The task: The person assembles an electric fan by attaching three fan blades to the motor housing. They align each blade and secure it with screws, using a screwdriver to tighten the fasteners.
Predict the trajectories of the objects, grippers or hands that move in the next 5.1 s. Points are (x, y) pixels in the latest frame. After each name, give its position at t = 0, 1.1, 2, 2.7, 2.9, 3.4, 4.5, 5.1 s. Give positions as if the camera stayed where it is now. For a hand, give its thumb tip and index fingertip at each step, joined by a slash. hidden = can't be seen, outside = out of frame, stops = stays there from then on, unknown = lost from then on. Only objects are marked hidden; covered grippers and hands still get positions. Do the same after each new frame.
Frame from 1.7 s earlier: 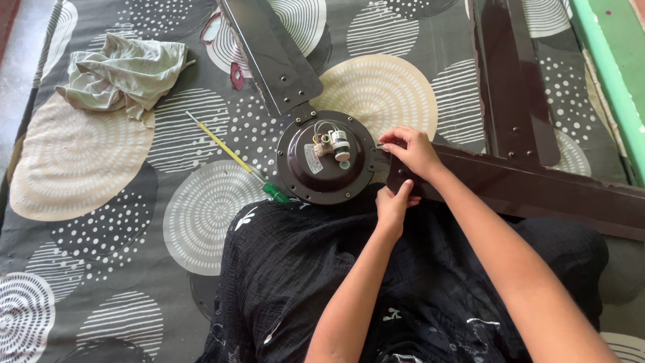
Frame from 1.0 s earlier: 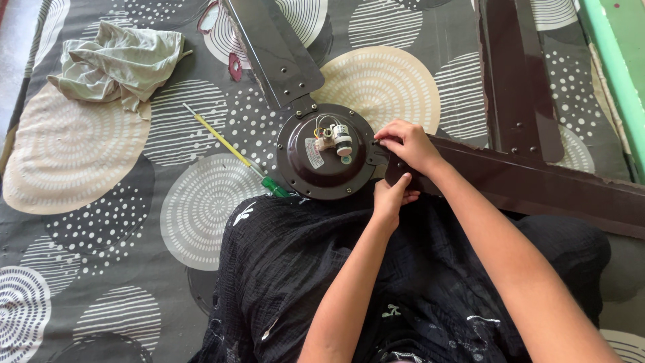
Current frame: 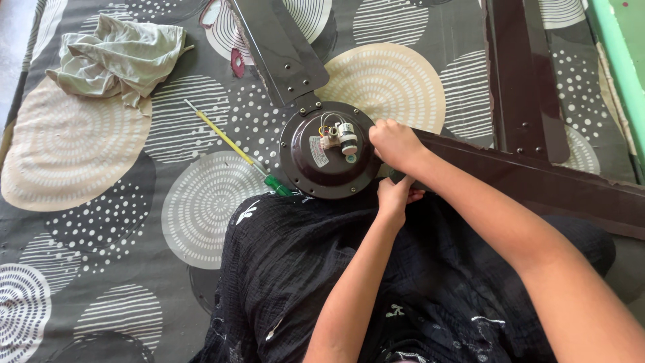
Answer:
dark brown fan blade: (521, 188) (525, 189) (524, 187) (529, 191) (527, 189) (524, 188) (543, 190) (542, 190)
left hand: (413, 173)/(416, 181) (411, 174)/(415, 177) (412, 175)/(414, 178) (412, 177)/(416, 180) (413, 178)/(414, 180) (415, 176)/(418, 182) (419, 180)/(410, 199) (393, 177)/(381, 183)

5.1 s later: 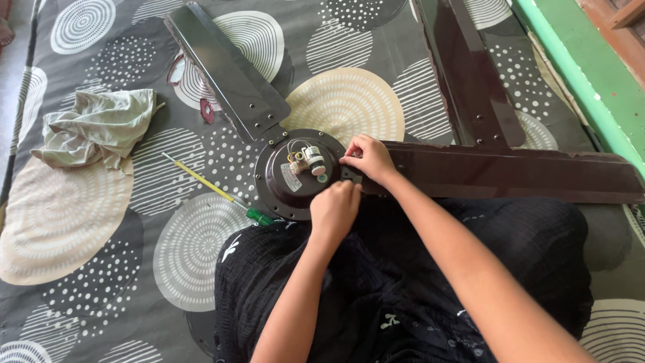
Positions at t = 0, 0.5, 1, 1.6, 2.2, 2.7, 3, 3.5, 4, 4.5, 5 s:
left hand: (360, 187)/(351, 196) (349, 183)/(346, 186) (350, 183)/(347, 186) (349, 180)/(347, 191) (353, 179)/(347, 201) (356, 185)/(342, 203) (349, 190)/(344, 183) stops
right hand: (344, 162)/(350, 155) (345, 163)/(344, 154) (345, 161)/(349, 155) (348, 159)/(346, 155) (351, 161)/(346, 157) (349, 160)/(347, 156) (348, 157)/(349, 155) (352, 151)/(345, 153) (345, 162)/(348, 156) stops

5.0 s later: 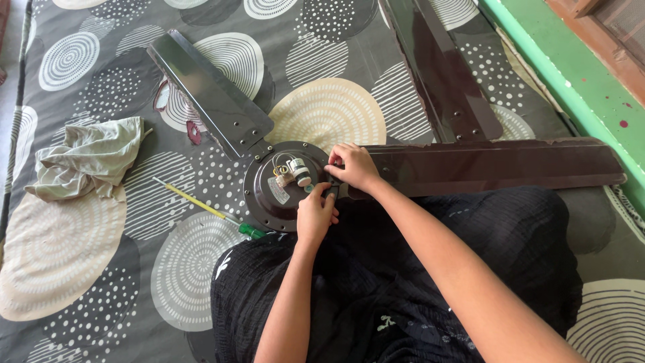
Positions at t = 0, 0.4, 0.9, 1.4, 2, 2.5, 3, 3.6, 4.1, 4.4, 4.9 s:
dark brown fan blade: (481, 167) (483, 167) (488, 163) (491, 159) (492, 162) (491, 163) (482, 164) (480, 167) stops
small metal screw: hidden hidden hidden hidden hidden (433, 124) (332, 178) (347, 169) (359, 162) (366, 157) hidden
left hand: (334, 195)/(332, 185) (329, 195)/(329, 189) (331, 189)/(329, 188) (325, 195)/(332, 198) (324, 210)/(335, 212) (331, 203)/(334, 185) (326, 206)/(331, 187) (324, 204)/(333, 187) (326, 209)/(332, 188) (330, 209)/(339, 191) (332, 212)/(349, 218)
right hand: (329, 167)/(335, 163) (384, 151)/(383, 151) outside outside outside (446, 132)/(443, 124) (337, 178)/(331, 174) (335, 185)/(338, 180) (343, 165)/(340, 163) (369, 150)/(368, 149) (354, 152)/(359, 151)

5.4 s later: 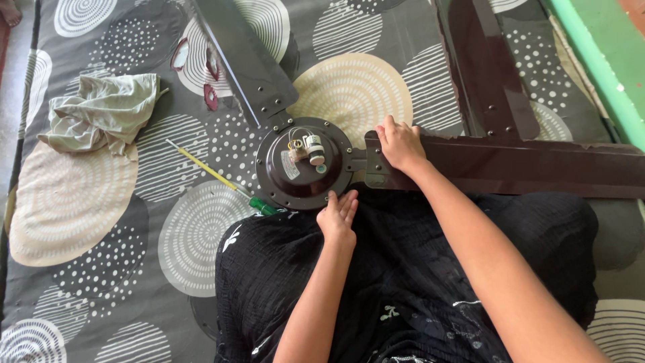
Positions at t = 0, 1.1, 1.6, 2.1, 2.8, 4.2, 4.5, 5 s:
left hand: (330, 192)/(343, 194) (329, 187)/(335, 194) (332, 186)/(338, 190) (336, 184)/(346, 189) (335, 184)/(351, 194) (343, 179)/(345, 175) stops
right hand: (377, 128)/(385, 130) (371, 129)/(378, 129) (351, 168)/(350, 164) (352, 166)/(349, 161) (345, 168)/(354, 164) (352, 169)/(350, 163) stops

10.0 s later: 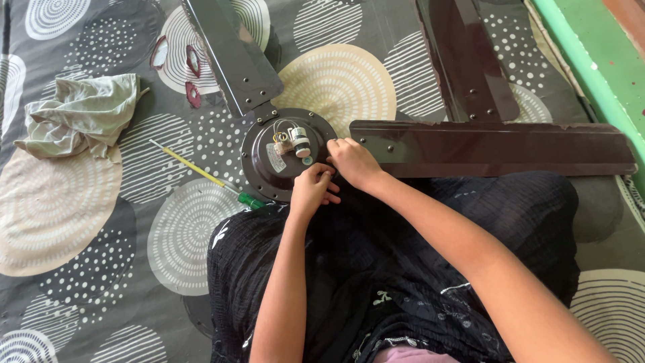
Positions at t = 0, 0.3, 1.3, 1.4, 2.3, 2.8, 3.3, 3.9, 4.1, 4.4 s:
right hand: (331, 159)/(336, 153) (339, 161)/(336, 159) (337, 160)/(332, 156) (336, 160)/(332, 156) (339, 165)/(335, 157) (346, 147)/(336, 143) (340, 162)/(333, 158) (333, 165)/(339, 157) stops

